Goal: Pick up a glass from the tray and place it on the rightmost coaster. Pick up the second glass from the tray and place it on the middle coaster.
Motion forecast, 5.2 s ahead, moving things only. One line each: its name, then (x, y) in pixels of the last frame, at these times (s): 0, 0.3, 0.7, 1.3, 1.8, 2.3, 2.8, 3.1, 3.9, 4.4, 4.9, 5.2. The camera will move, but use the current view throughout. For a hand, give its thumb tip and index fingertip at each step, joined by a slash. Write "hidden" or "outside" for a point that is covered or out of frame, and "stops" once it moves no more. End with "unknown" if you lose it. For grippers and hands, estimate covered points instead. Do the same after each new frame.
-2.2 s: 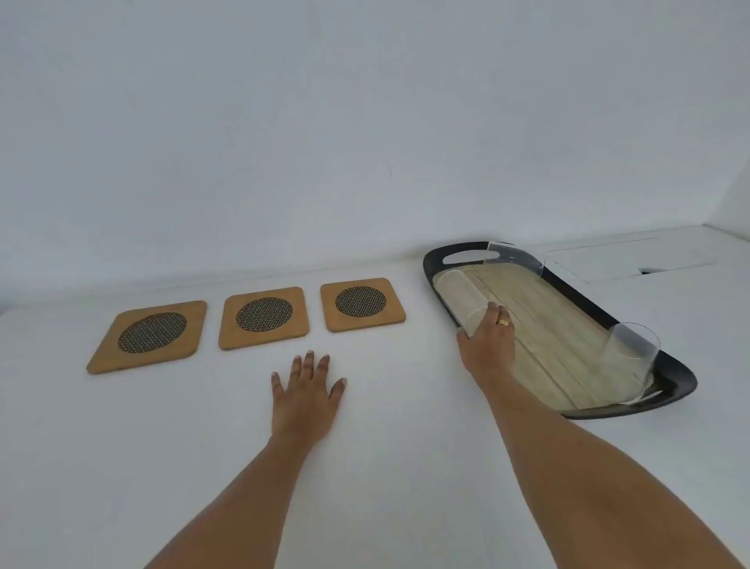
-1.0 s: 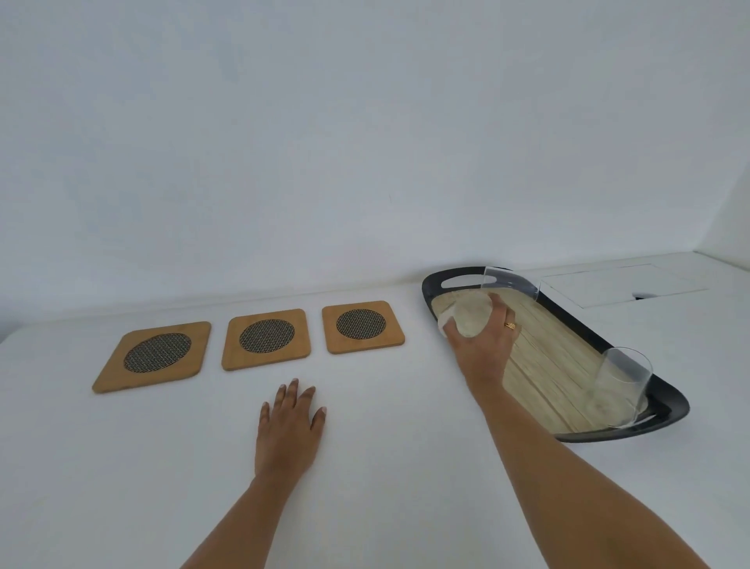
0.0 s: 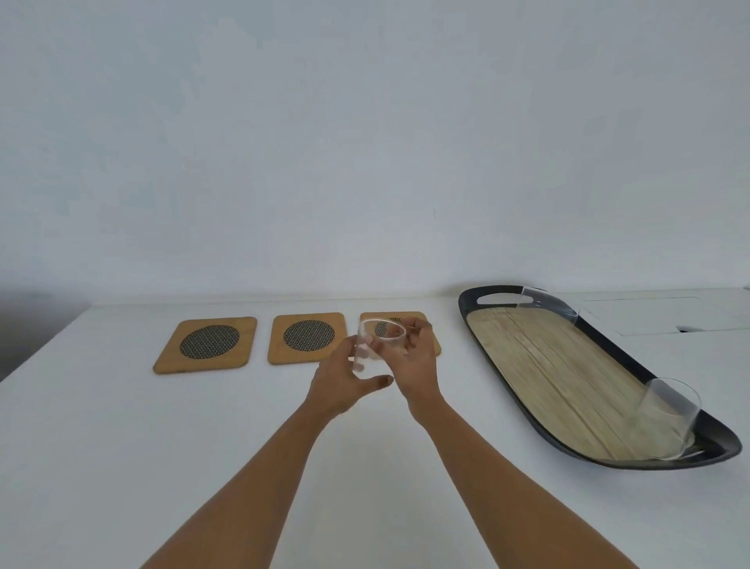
clear drinking glass: (380, 347) (368, 336) (377, 336) (403, 312) (401, 308) stops
clear drinking glass: (662, 417) (662, 417) (662, 417) (662, 417) (662, 417) (662, 417) (662, 417) (662, 417) (662, 417) (662, 417) (652, 412) (644, 414)
left hand: (396, 375)/(368, 337) (388, 348)/(361, 328) (382, 342)/(358, 323) (319, 369)/(309, 344) (329, 370)/(310, 349) (330, 370)/(310, 349) (332, 370)/(311, 349) (332, 371)/(311, 350) (376, 394)/(359, 370) (496, 435)/(479, 401) stops
right hand: (366, 337)/(395, 323) (402, 337)/(384, 342) (402, 329)/(395, 338) (401, 303)/(432, 283) (391, 305)/(406, 272) (386, 312)/(418, 274) (388, 317)/(417, 292) (391, 318)/(415, 293) (450, 358)/(462, 340) (588, 391)/(606, 365) (643, 395)/(683, 397) (625, 399)/(680, 393)

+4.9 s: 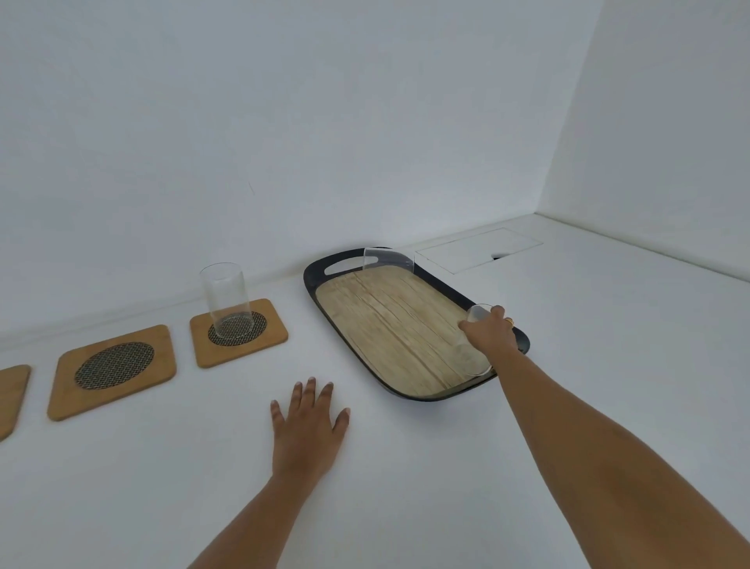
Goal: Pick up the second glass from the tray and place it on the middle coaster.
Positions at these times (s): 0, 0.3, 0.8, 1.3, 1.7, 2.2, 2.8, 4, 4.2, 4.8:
clear drinking glass: (477, 334) (472, 337) (438, 333) (315, 326) (223, 386) (125, 408) (71, 390) (98, 338) (99, 336) (103, 335)
left hand: (345, 405)/(327, 375) (344, 405)/(327, 375) (336, 412)/(325, 382) (264, 352)/(263, 348) (192, 381)/(165, 361) (43, 422)/(54, 419) (10, 442)/(15, 434) (36, 446)/(4, 424) stops
right hand: (461, 325)/(490, 317) (450, 333)/(488, 314) (418, 345)/(450, 311) (305, 370)/(325, 305) (220, 435)/(208, 354) (116, 434)/(152, 364) (55, 391)/(79, 367) (64, 344)/(113, 307) (65, 345)/(117, 306) (89, 375)/(133, 328)

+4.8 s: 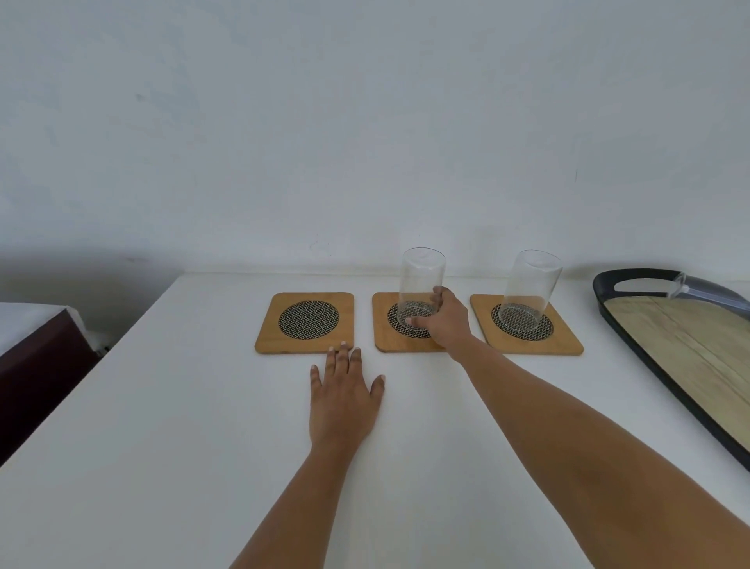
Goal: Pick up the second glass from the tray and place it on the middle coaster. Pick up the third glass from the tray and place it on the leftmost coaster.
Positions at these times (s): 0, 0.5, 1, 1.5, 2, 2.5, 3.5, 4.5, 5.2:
clear drinking glass: (715, 296) (715, 296) (715, 296) (715, 296) (715, 296) (715, 296) (723, 298) (722, 307) (711, 324)
left hand: (379, 370)/(353, 341) (379, 370)/(353, 341) (388, 382)/(362, 352) (524, 415)/(492, 375) (635, 394)/(600, 356) (634, 384)/(598, 346) stops
right hand: (404, 321)/(434, 290) (406, 330)/(435, 298) (430, 353)/(448, 327) (565, 382)/(566, 355) (691, 372)/(701, 347) (698, 320)/(736, 291) (685, 311)/(721, 279) (699, 306)/(732, 294) (688, 332)/(725, 301)

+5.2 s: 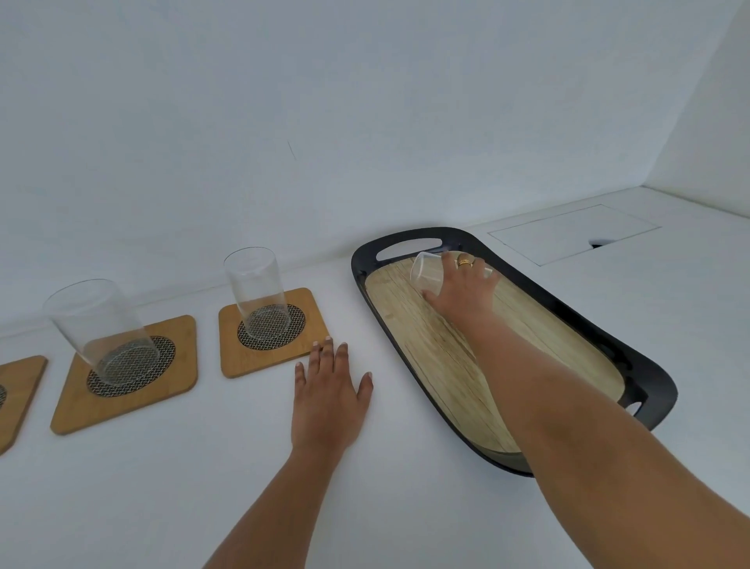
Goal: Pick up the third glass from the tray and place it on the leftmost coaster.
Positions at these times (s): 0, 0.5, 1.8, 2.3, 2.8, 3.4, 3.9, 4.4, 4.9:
clear drinking glass: (451, 275) (459, 306) (167, 474) outside outside outside outside outside outside
left hand: (366, 367)/(339, 333) (362, 378)/(336, 345) (161, 523)/(102, 436) outside outside outside outside outside outside
right hand: (425, 291)/(449, 253) (452, 332)/(460, 284) (181, 507)/(140, 410) outside outside outside outside outside outside

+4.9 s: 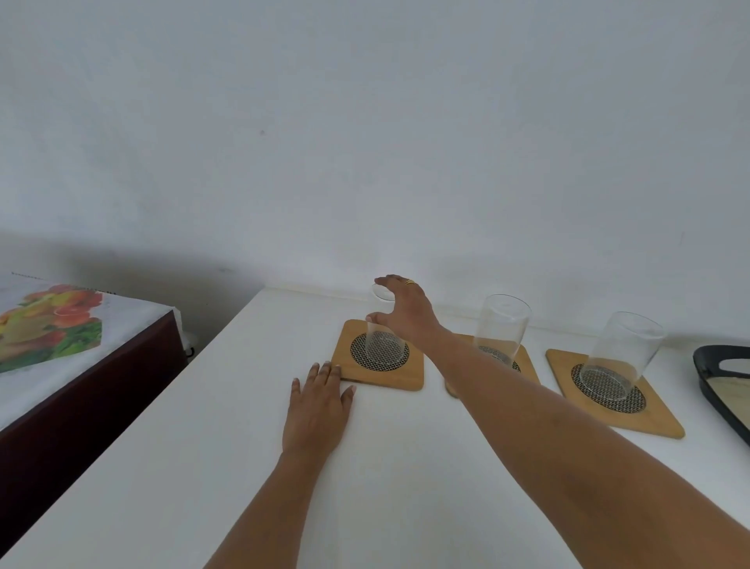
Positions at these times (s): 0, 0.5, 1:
right hand: (365, 317)/(376, 279) (358, 322)/(397, 299) (364, 335)/(400, 310)

